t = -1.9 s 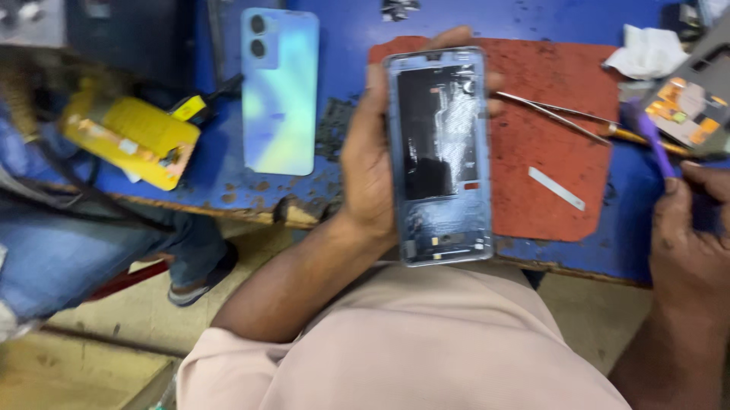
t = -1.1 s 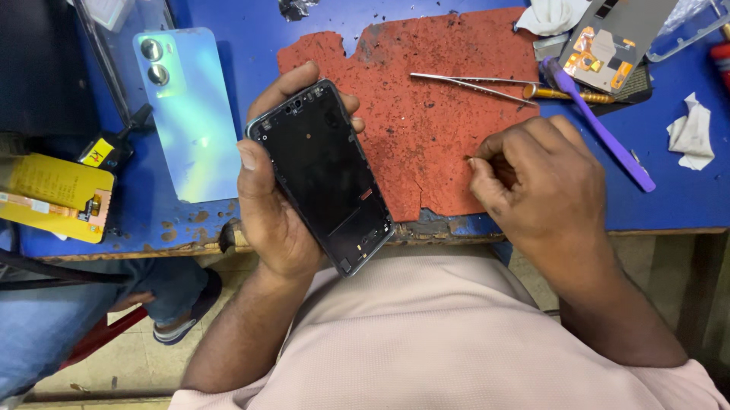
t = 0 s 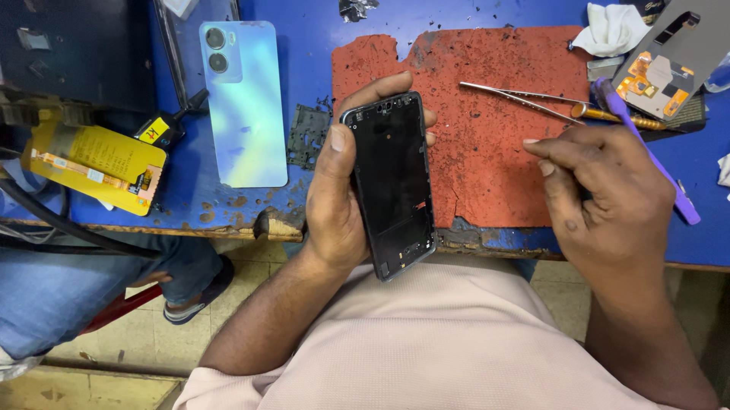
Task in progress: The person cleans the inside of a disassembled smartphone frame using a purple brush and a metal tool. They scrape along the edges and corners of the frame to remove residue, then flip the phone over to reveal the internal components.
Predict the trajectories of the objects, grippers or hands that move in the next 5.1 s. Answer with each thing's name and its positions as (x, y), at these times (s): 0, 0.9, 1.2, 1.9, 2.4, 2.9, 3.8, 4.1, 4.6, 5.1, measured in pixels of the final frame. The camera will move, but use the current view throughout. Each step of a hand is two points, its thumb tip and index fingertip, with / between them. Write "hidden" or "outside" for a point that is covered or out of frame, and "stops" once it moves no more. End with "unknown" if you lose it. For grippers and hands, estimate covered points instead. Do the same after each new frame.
disassembled smartphone frame: (391, 186) (437, 195) (435, 197) (434, 199) (434, 196) (433, 197) (432, 202) (432, 202) (433, 200) (430, 187)
thin metal blade: (507, 149) (468, 127) (464, 132) (455, 144) (448, 151) (443, 171) (437, 243) (437, 255) (436, 259) (450, 290)
left hand: (333, 129)/(396, 89) (458, 114)/(445, 103) (454, 112)/(447, 100) (455, 113)/(446, 107) (454, 112)/(445, 103) (454, 110)/(444, 105) (452, 114)/(447, 106) (454, 114)/(446, 106) (451, 117)/(449, 101) (424, 119)/(425, 100)
right hand: (544, 158)/(539, 143) (487, 134)/(490, 120) (471, 128)/(475, 112) (466, 140)/(469, 122) (464, 155)/(471, 144) (461, 181)/(462, 160) (453, 260)/(455, 238) (453, 273)/(455, 257) (459, 274)/(458, 260) (466, 286)/(459, 291)

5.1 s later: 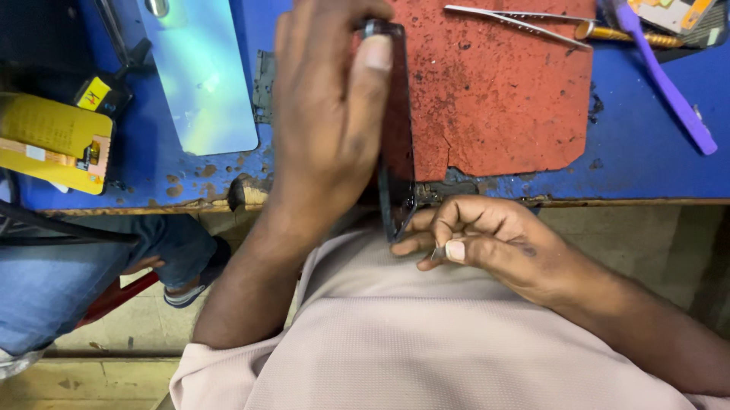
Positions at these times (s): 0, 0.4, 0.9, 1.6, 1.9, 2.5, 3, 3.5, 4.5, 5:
disassembled smartphone frame: (396, 134) (368, 103) (373, 90) (363, 74) (374, 106) (388, 132) (387, 138) (388, 147) (392, 132) (402, 169)
thin metal blade: (438, 249) (454, 210) (446, 105) (433, 112) (434, 121) (433, 131) (433, 119) (429, 163) (432, 130) (434, 127)
left hand: (378, 46)/(379, 21) (334, 174)/(311, 33) (390, 173)/(326, 16) (380, 148)/outside (402, 195)/(324, 28) (427, 225)/(343, 66) (429, 226)/(349, 78) (432, 226)/(354, 91) (434, 206)/(359, 96) (435, 236)/(383, 224)
right hand: (450, 246)/(442, 251) (470, 199)/(458, 211) (460, 111)/(466, 98) (449, 123)/(451, 107) (450, 128)/(454, 113) (451, 145)/(451, 124) (450, 126)/(452, 111) (448, 173)/(447, 157) (442, 138)/(446, 121) (449, 135)/(453, 121)

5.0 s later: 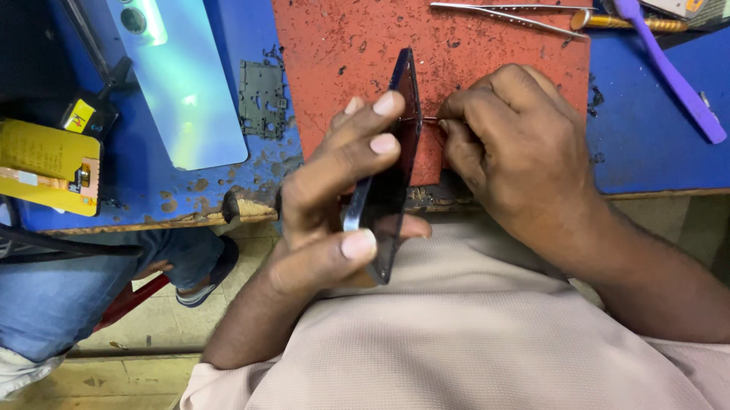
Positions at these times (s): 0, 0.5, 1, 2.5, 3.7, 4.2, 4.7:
disassembled smartphone frame: (394, 171) (405, 156) (402, 169) (403, 157) (403, 172) (390, 181) (396, 178)
thin metal blade: (432, 120) (428, 99) (430, 108) (425, 235) (499, 159) (350, 200) (344, 210)
left hand: (432, 238)/(369, 237) (425, 214)/(411, 289) (415, 218)/(401, 292) (410, 210)/(402, 268) (346, 242)/(340, 77) (347, 245)/(371, 90) (360, 242)/(381, 94)
right hand: (449, 127)/(452, 113) (444, 107)/(451, 99) (450, 117)/(450, 104) (439, 261)/(442, 245) (505, 172)/(523, 163) (385, 201)/(376, 188) (363, 211)/(363, 199)

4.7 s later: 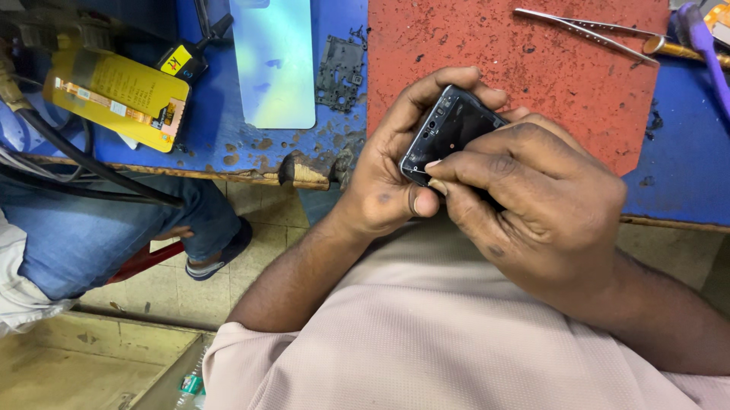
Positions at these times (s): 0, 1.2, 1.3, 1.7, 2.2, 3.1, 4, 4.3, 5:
disassembled smartphone frame: (470, 154) (469, 153) (468, 153) (469, 155) (472, 156) (474, 159) (474, 160) (476, 164) (482, 169)
thin metal blade: (421, 173) (427, 165) (424, 166) (422, 172) (429, 168) (433, 160) (433, 160) (445, 144) (452, 137)
left hand: (434, 203)/(462, 79) (435, 208)/(461, 82) (433, 207)/(463, 82) (435, 205)/(463, 84) (436, 212)/(465, 87) (440, 214)/(467, 88) (438, 212)/(465, 90) (441, 214)/(465, 90) (445, 220)/(467, 90)
right hand: (437, 179)/(444, 163) (441, 172)/(453, 157) (441, 176)/(453, 161) (432, 185)/(449, 167) (441, 178)/(457, 161) (447, 167)/(464, 155) (444, 171)/(462, 156) (456, 159)/(476, 141) (460, 149)/(486, 132)

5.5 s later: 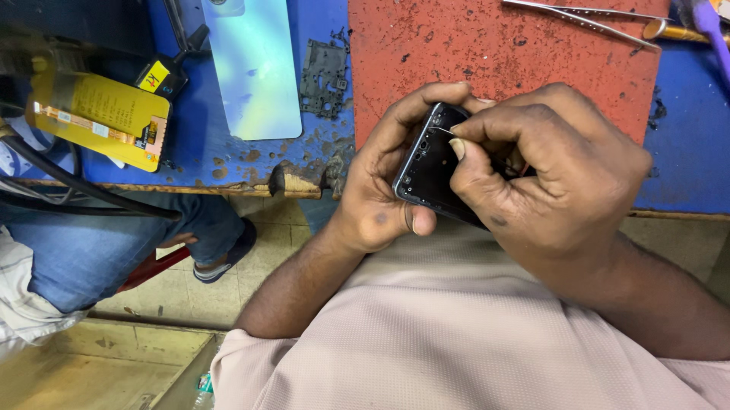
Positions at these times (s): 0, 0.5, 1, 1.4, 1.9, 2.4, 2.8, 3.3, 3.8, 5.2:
disassembled smartphone frame: (468, 177) (468, 179) (466, 183) (466, 183) (469, 183) (472, 186) (472, 184) (480, 183) (478, 171) (485, 168)
thin metal blade: (444, 131) (452, 124) (448, 127) (432, 138) (435, 135) (453, 120) (447, 127) (462, 107) stops
left hand: (427, 228)/(451, 86) (424, 225)/(449, 85) (413, 207)/(450, 85) (421, 211)/(452, 89) (427, 213)/(452, 93) (427, 221)/(450, 99) (426, 217)/(451, 94) (433, 218)/(448, 94) (437, 221)/(445, 80) (451, 220)/(444, 89)
right hand: (456, 141)/(476, 128) (468, 131)/(489, 125) (478, 140)/(488, 125) (452, 144)/(463, 131) (452, 141)/(466, 128) (461, 130)/(484, 121) (459, 135)/(479, 125) (471, 120)/(494, 111) (468, 121)/(495, 118) (464, 112)/(495, 106)

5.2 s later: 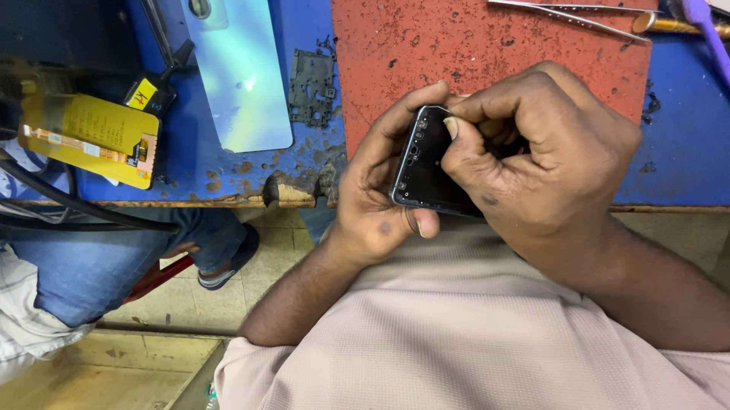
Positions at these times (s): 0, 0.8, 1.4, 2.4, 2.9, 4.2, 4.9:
disassembled smartphone frame: (470, 173) (468, 174) (469, 170) (469, 173) (467, 172) (465, 167) (485, 152)
thin metal blade: (446, 112) (435, 117) (445, 109) (433, 117) (440, 108) (442, 109) (499, 108)
left hand: (434, 230)/(427, 93) (433, 228)/(426, 92) (435, 229)/(427, 90) (435, 228)/(424, 96) (434, 227)/(423, 93) (437, 229)/(419, 87) (452, 224)/(413, 78)
right hand: (445, 118)/(475, 111) (442, 120)/(466, 119) (447, 117)/(478, 117) (449, 129)/(458, 109) (450, 122)/(465, 112) (445, 123)/(470, 110) (504, 119)/(524, 118)

